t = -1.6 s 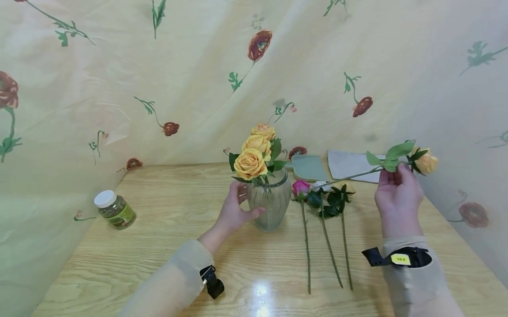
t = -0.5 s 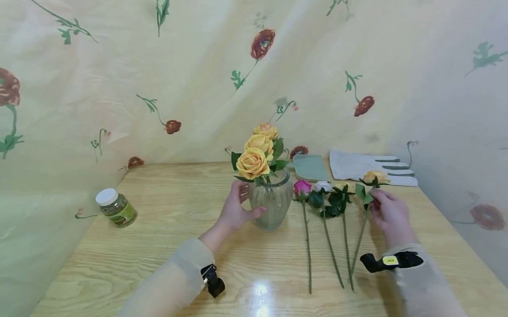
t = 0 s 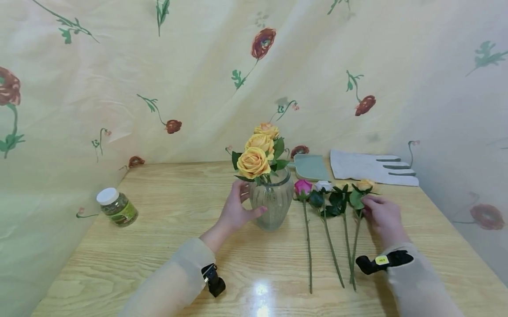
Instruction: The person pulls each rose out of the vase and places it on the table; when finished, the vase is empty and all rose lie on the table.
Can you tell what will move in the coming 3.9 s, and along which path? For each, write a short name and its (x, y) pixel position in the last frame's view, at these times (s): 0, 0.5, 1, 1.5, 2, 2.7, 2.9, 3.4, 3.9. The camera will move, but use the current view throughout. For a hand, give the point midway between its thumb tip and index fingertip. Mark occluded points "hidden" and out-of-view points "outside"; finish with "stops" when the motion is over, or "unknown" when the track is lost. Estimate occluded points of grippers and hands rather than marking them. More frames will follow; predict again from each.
right hand: (369, 197) (368, 198) (373, 191) (367, 175) (334, 161) (296, 168) (284, 173) (270, 176) (270, 175)

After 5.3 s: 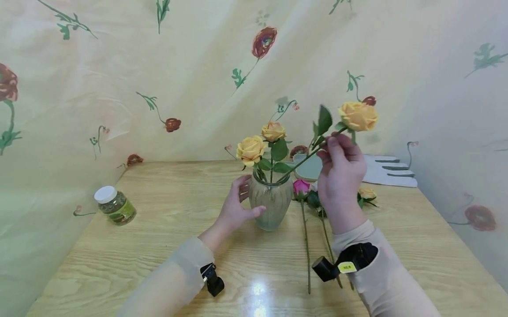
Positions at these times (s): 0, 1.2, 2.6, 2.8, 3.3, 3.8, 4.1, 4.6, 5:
yellow rose: (321, 145) (402, 149) (382, 201) (381, 206) (379, 217) (376, 218) (378, 219) (378, 219) (381, 215)
right hand: (342, 136) (431, 136) (399, 184) (398, 190) (395, 203) (388, 210) (390, 213) (394, 211) (390, 195)

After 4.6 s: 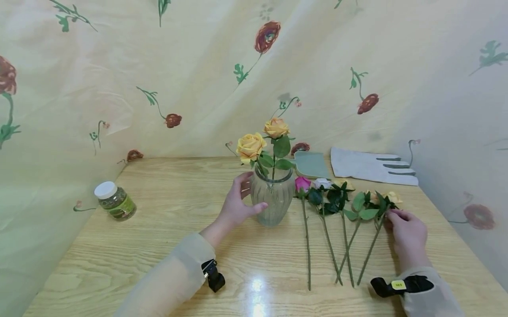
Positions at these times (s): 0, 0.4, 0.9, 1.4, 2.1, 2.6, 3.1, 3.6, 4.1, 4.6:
right hand: (396, 210) (392, 194) (363, 168) (331, 154) (293, 154) (287, 150) (279, 147) (277, 147) (278, 148) (285, 145)

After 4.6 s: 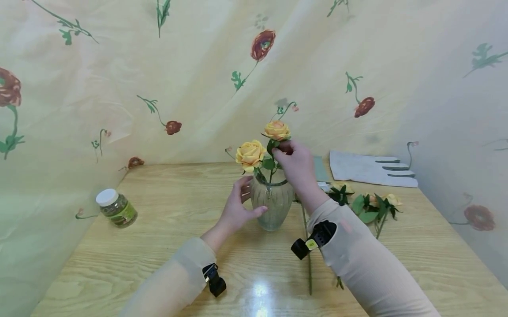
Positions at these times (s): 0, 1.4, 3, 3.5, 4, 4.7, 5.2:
yellow rose with dark leaves: (274, 154) (318, 145) (371, 156) (386, 153) (395, 160) (396, 185) (399, 204)
right hand: (282, 149) (333, 133) (393, 149) (411, 145) (421, 153) (415, 174) (417, 191)

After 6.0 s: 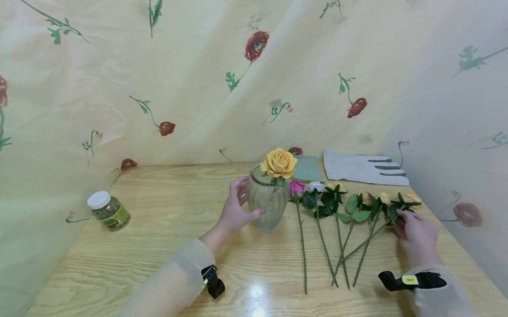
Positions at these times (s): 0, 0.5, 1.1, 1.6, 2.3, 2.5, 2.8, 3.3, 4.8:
yellow rose: (278, 176) (278, 176) (278, 176) (278, 176) (278, 176) (278, 176) (278, 176) (279, 177) (267, 175)
right hand: (406, 208) (405, 213) (419, 214) (396, 188) (336, 175) (324, 176) (307, 178) (292, 178) (279, 172)

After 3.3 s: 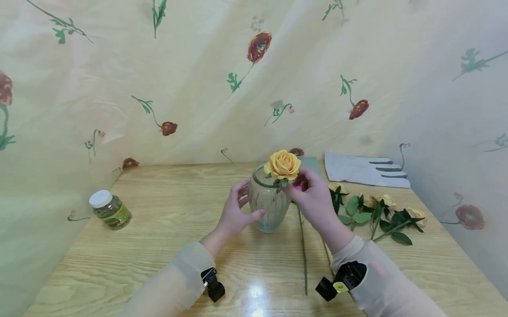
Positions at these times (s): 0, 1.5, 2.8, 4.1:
yellow rose: (281, 178) (268, 176) (306, 158) (366, 156)
right hand: (293, 179) (281, 173) (326, 149) (399, 147)

